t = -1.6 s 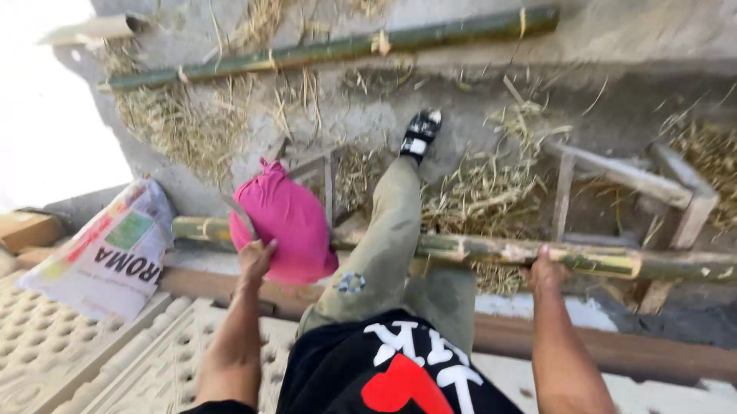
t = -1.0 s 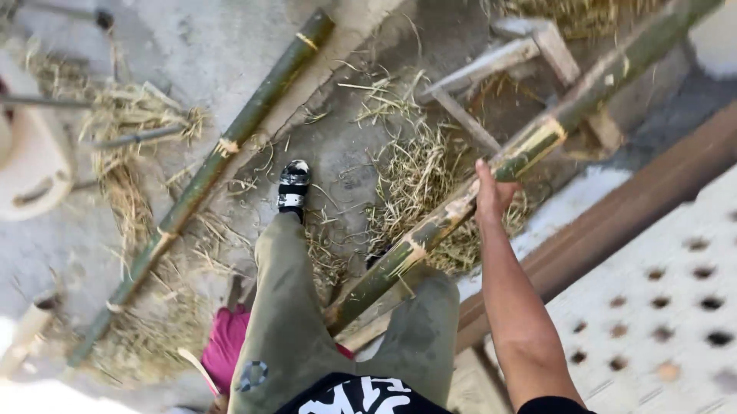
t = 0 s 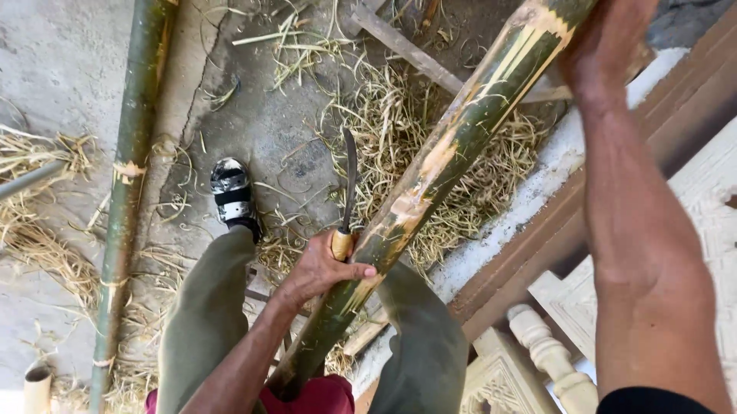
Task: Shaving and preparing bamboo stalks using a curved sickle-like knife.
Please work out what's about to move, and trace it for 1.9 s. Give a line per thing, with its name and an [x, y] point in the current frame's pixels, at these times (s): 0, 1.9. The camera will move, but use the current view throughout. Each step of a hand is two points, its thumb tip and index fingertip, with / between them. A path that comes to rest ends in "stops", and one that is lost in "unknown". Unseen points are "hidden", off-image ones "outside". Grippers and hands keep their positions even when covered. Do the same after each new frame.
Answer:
partly shaved bamboo pole: [443, 161] [420, 186]
right hand: [583, 34]/outside [423, 113]/[502, 119]

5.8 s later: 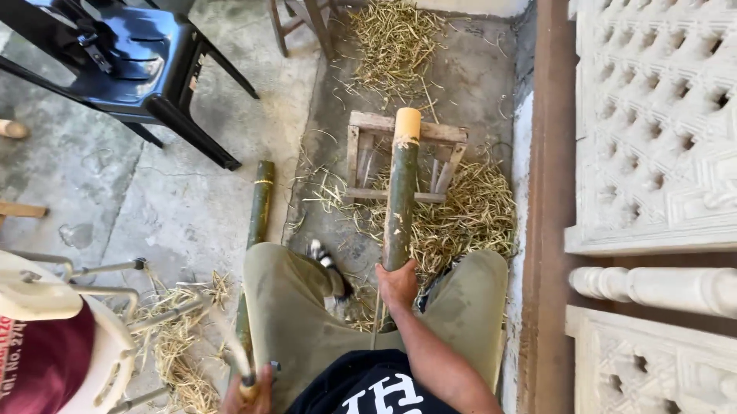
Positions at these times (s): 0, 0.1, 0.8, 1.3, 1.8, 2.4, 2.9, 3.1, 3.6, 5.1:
curved knife with wooden handle: [234, 345] [278, 335] [336, 297] [341, 297] [340, 288] [352, 289] [303, 298] [305, 300] [328, 294] [348, 108]
wooden stool frame: [403, 155] [403, 155] [403, 155] [403, 155] [403, 155] [403, 155] [403, 155] [403, 155] [403, 155] [398, 115]
left hand: [279, 398]/[266, 402] [302, 384]/[288, 389] [324, 354]/[311, 356] [326, 352]/[314, 354] [328, 342]/[313, 348] [336, 343]/[323, 342] [309, 349]/[298, 358] [310, 348]/[299, 354] [328, 335]/[315, 340] [361, 109]/[349, 106]
right hand: [377, 265]/[405, 265] [375, 264]/[405, 263] [377, 266]/[408, 261] [378, 265]/[407, 263] [381, 263]/[411, 260] [378, 265]/[408, 262] [375, 263]/[403, 262] [375, 261]/[405, 261] [377, 260]/[407, 256] [452, 120]/[473, 128]

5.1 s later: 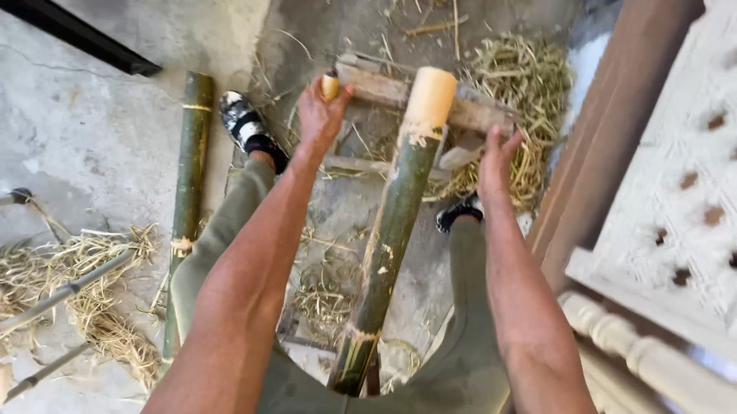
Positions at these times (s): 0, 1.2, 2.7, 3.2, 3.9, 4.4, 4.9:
curved knife with wooden handle: [330, 78] [269, 277] [433, 159] [392, 287] [428, 167] [385, 322] [433, 119]
wooden stool frame: [415, 121] [414, 145] stops
left hand: [353, 86]/[332, 72] [262, 333]/[248, 326] [412, 163]/[387, 165] [374, 291]/[356, 285] [410, 175]/[385, 176] [369, 327]/[349, 312] [415, 124]/[394, 112]
right hand: [498, 123]/[524, 127] [487, 292]/[482, 293] [445, 173]/[457, 177] [415, 296]/[417, 293] [442, 174]/[454, 185] [399, 334]/[414, 342] [450, 134]/[467, 136]

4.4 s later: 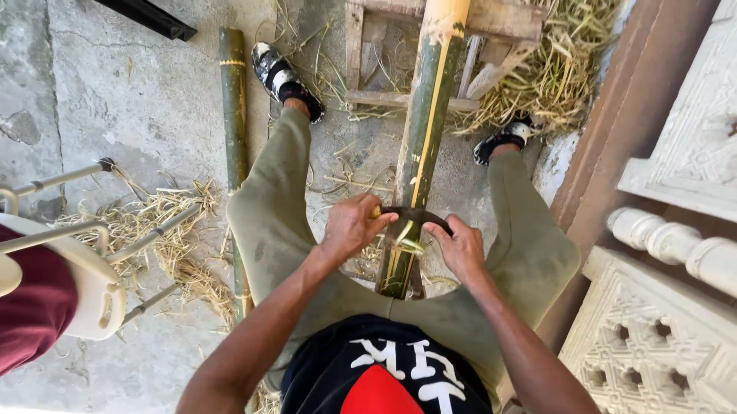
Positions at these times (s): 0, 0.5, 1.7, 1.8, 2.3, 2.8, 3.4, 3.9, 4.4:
curved knife with wooden handle: [411, 214] outside [447, 10] outside [441, 80] [416, 222] outside [418, 144] [407, 175]
left hand: [395, 213]/[376, 205] outside [426, 12]/[402, 18] outside [424, 88]/[399, 90] [396, 226]/[380, 217] outside [403, 149]/[385, 153] [385, 188]/[369, 175]
right hand: [427, 227]/[442, 235] [459, 6]/[480, 10] [461, 18]/[471, 17] [466, 3]/outside [453, 93]/[462, 100] [432, 232]/[439, 240] outside [442, 153]/[455, 166] [429, 183]/[447, 184]

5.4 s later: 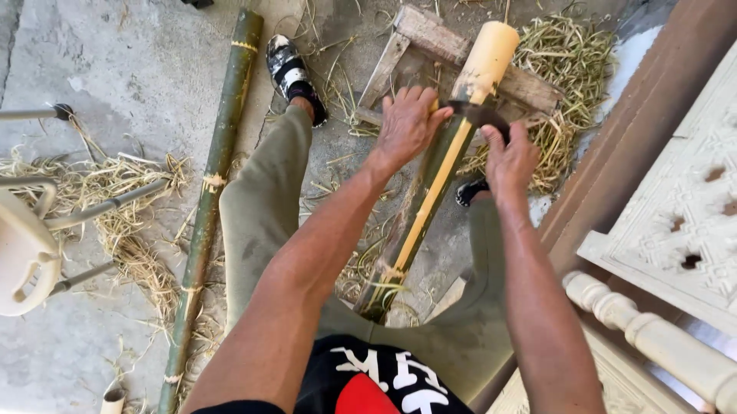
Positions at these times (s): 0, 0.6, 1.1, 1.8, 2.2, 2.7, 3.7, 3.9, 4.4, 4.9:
curved knife with wooden handle: [471, 112] [417, 210] [497, 44] [389, 265] [449, 157] [512, 52] [431, 232] [472, 136] [502, 78] [428, 239]
left hand: [453, 108]/[434, 104] [398, 211]/[386, 201] [473, 41]/[458, 31] [371, 259]/[358, 253] [429, 158]/[410, 152] [500, 48]/[480, 35] [417, 235]/[402, 220] [453, 138]/[436, 125] [479, 81]/[460, 65] [409, 248]/[396, 234]
right hand: [485, 124]/[497, 134] [430, 227]/[438, 236] [508, 61]/[524, 67] [401, 281]/[417, 292] [462, 169]/[467, 176] [525, 72]/[522, 83] [440, 243]/[442, 250] [488, 147]/[489, 149] [514, 86]/[521, 97] [443, 248]/[452, 254]

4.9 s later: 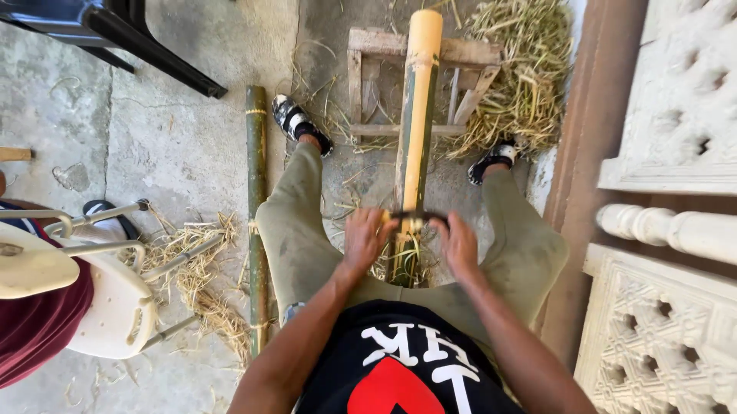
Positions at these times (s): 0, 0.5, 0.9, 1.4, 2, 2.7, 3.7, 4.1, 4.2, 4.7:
curved knife with wooden handle: [415, 215] [325, 210] [338, 298] [314, 294] [363, 211] [363, 199] [385, 137] [419, 74] [430, 32] hidden
left hand: [396, 223]/[384, 216] [326, 257]/[314, 254] [322, 363]/[315, 350] [308, 360]/[302, 356] [394, 251]/[378, 254] [413, 240]/[393, 239] [356, 164]/[347, 174] [402, 83]/[384, 86] [411, 40]/[397, 43] unknown
right hand: [432, 221]/[445, 227] [480, 284]/[484, 285] [465, 336]/[471, 330] [452, 355]/[466, 361] [384, 200]/[417, 191] [394, 196]/[410, 186] [479, 115]/[482, 112] [442, 80]/[446, 88] [446, 38]/[453, 44] [452, 53]/[458, 57]

